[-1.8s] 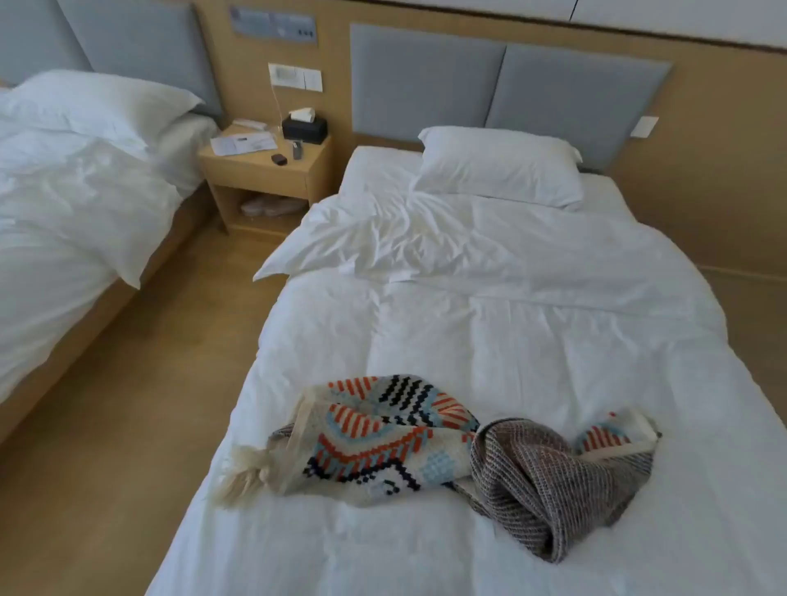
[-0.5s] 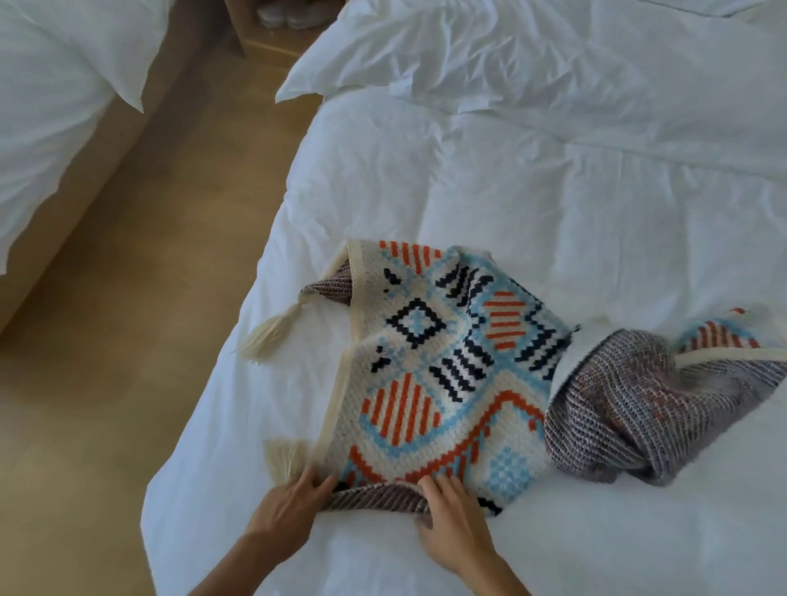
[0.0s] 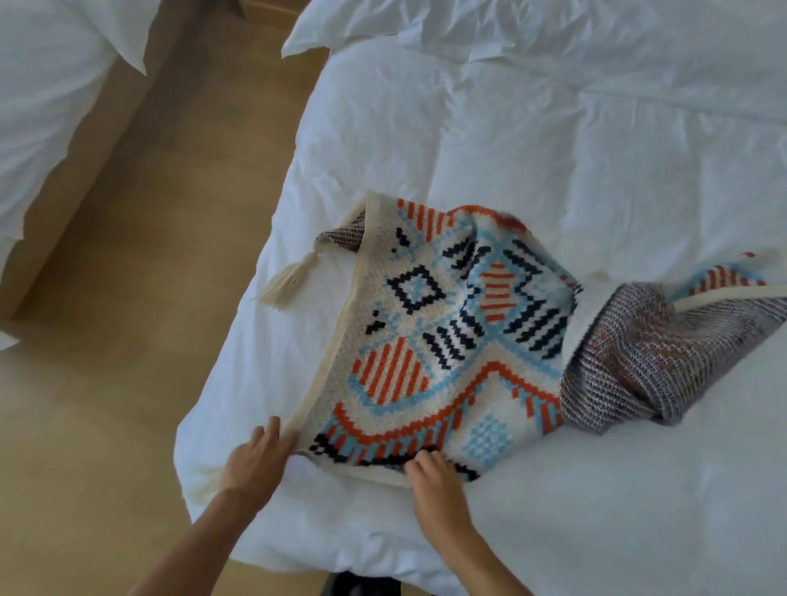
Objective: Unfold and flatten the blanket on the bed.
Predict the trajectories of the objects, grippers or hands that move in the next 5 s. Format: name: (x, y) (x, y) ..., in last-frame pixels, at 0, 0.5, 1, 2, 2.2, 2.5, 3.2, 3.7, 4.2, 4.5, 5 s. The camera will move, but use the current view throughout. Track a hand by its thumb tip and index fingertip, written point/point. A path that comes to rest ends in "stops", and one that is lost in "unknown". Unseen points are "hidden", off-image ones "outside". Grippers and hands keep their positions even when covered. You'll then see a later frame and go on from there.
patterned knit blanket with tassels: (516, 338) (518, 355) (531, 346) (554, 357) (557, 367) (560, 374) (559, 382) (563, 374) (613, 392) (614, 398) (638, 404)
left hand: (253, 509)/(280, 465) (287, 469)/(301, 437) (469, 488)/(457, 458) (491, 443)/(493, 445) (506, 449)/(499, 470) (519, 509)/(515, 489) (531, 515)/(525, 506) (705, 540)/(682, 521) (767, 590)/(729, 530) outside/(743, 563) outside/(746, 575)
right hand: (422, 524)/(410, 497) (417, 531)/(408, 509) (571, 456)/(561, 428) (664, 490)/(661, 490) (699, 519)/(703, 534) (665, 562)/(645, 523) (684, 568)/(648, 530) (764, 504)/(741, 470) outside outside outside

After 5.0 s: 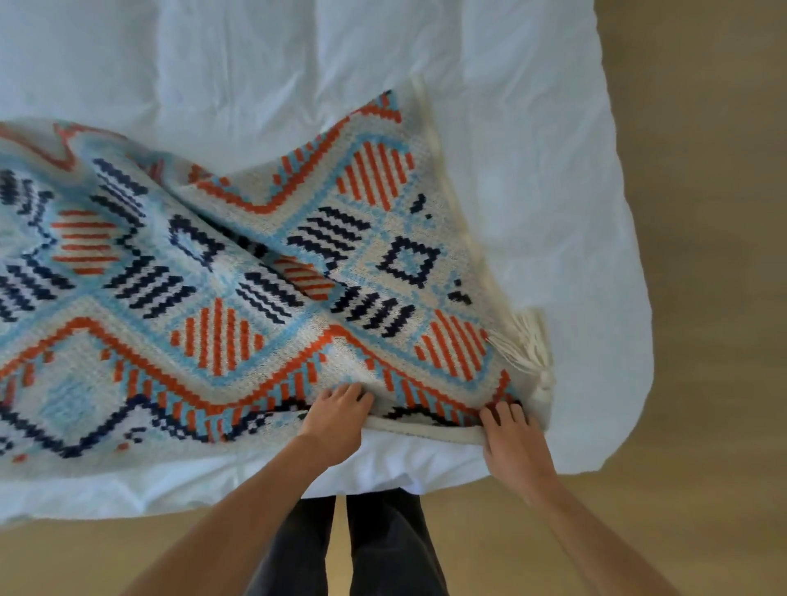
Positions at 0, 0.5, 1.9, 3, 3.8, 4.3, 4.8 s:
patterned knit blanket with tassels: (209, 264) (210, 265) (222, 303) (219, 311) (235, 280) (231, 251) (232, 242)
left hand: (354, 411)/(369, 391) (354, 447)/(358, 425) (255, 237)/(256, 217) (239, 245)/(241, 244) (262, 125)/(253, 103) (223, 4)/outside (299, 125)/(297, 102)
right hand: (501, 452)/(498, 431) (497, 470)/(494, 425) (348, 171)/(335, 149) (379, 272)/(368, 233) (399, 129)/(399, 120) outside (419, 145)/(432, 127)

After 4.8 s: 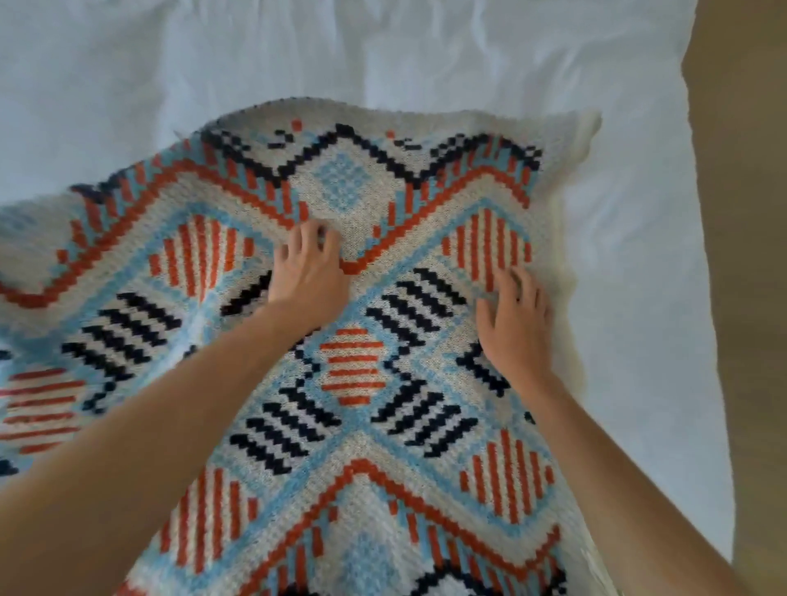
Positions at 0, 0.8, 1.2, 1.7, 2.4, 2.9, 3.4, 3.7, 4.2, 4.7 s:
patterned knit blanket with tassels: (234, 375) (210, 383) (236, 390) (251, 417) (220, 416) (220, 416) (220, 416) (220, 416) (199, 407) (194, 418)
left hand: (335, 269)/(334, 233) outside/(443, 573) outside/(470, 567) outside outside (202, 561)/(203, 577) outside outside outside outside
right hand: (484, 299)/(500, 273) outside/(536, 565) outside outside outside/(518, 566) (334, 524)/(330, 494) (90, 475)/(107, 451) outside outside outside

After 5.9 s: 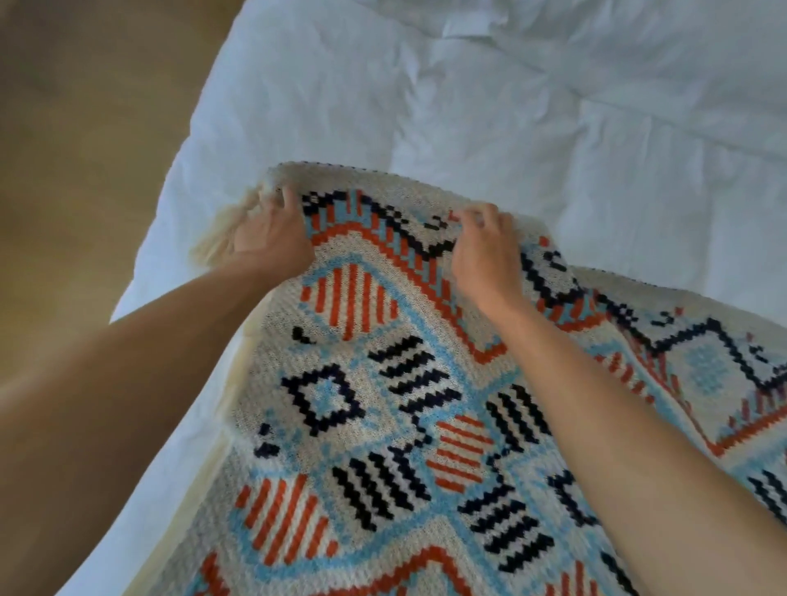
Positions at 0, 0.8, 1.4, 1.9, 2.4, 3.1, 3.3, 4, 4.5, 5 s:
patterned knit blanket with tassels: (559, 479) (569, 448) (579, 468) (578, 482) (584, 465) (585, 466) (585, 466) (568, 508) (585, 533) (582, 468)
left hand: (292, 237)/(288, 190) (272, 108)/(271, 73) (335, 228)/(326, 193) (514, 244)/(555, 204) (558, 260)/(575, 227) (522, 398)/(525, 361) (444, 474)/(447, 423) outside/(180, 591) outside outside
right hand: (470, 235)/(461, 206) (488, 185)/(478, 157) (606, 249)/(603, 228) (676, 312)/(674, 302) (672, 299)/(688, 283) (579, 434)/(589, 405) (522, 522)/(527, 489) outside outside outside

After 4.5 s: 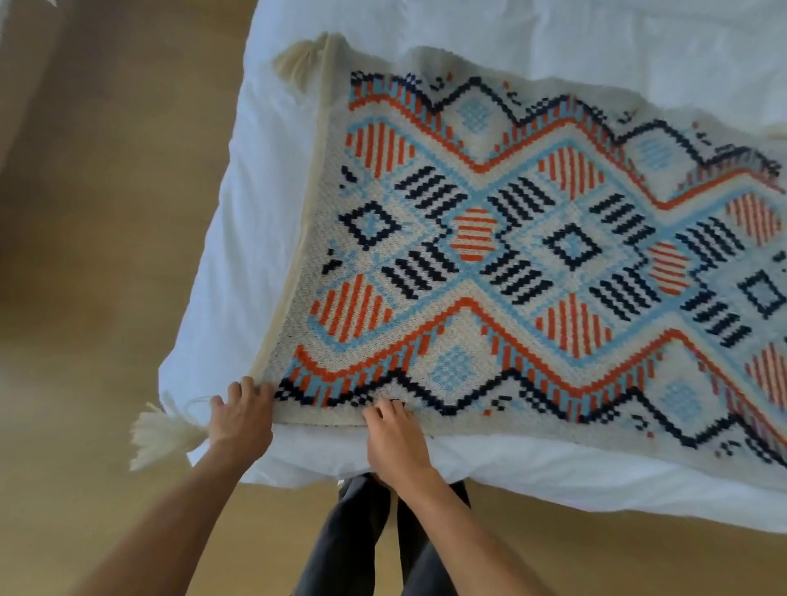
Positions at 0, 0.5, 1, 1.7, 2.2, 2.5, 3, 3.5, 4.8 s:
patterned knit blanket with tassels: (572, 246) (572, 244) (572, 244) (622, 264) (619, 257) (605, 250) (528, 260) (496, 259) (435, 266)
left hand: (257, 416)/(264, 390) (459, 393)/(457, 370) (699, 421)/(698, 393) (746, 428)/(741, 405) outside outside (600, 255)/(606, 267) (488, 256)/(490, 264) (275, 253)/(284, 265)
right hand: (383, 434)/(370, 413) (533, 421)/(525, 407) outside outside outside (762, 440)/(754, 435) (585, 401)/(582, 397) (486, 403)/(484, 393) (241, 395)/(257, 371)

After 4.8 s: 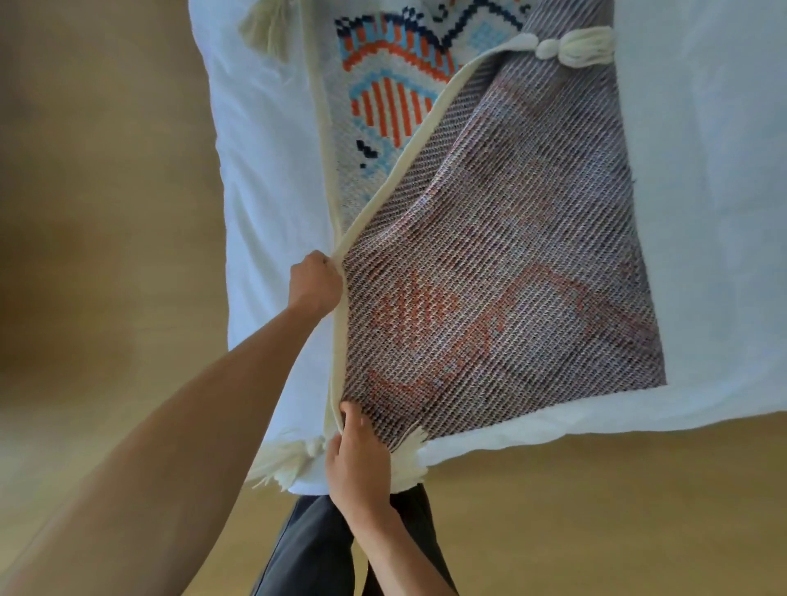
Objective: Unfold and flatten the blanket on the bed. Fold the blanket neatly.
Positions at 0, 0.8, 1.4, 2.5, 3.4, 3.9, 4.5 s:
patterned knit blanket with tassels: (486, 234) (491, 222) (491, 222) (491, 222) (491, 222) (484, 175) (480, 138)
left hand: (319, 264)/(330, 273) (276, 515)/(269, 491) (57, 568)/(70, 566) outside outside outside/(323, 5) (370, 23)/(396, 32)
right hand: (337, 425)/(341, 395) (406, 480)/(400, 470) (216, 498)/(221, 497) (127, 129)/(136, 147) (290, 53)/(313, 68) (302, 100)/(325, 89) (354, 96)/(368, 99)

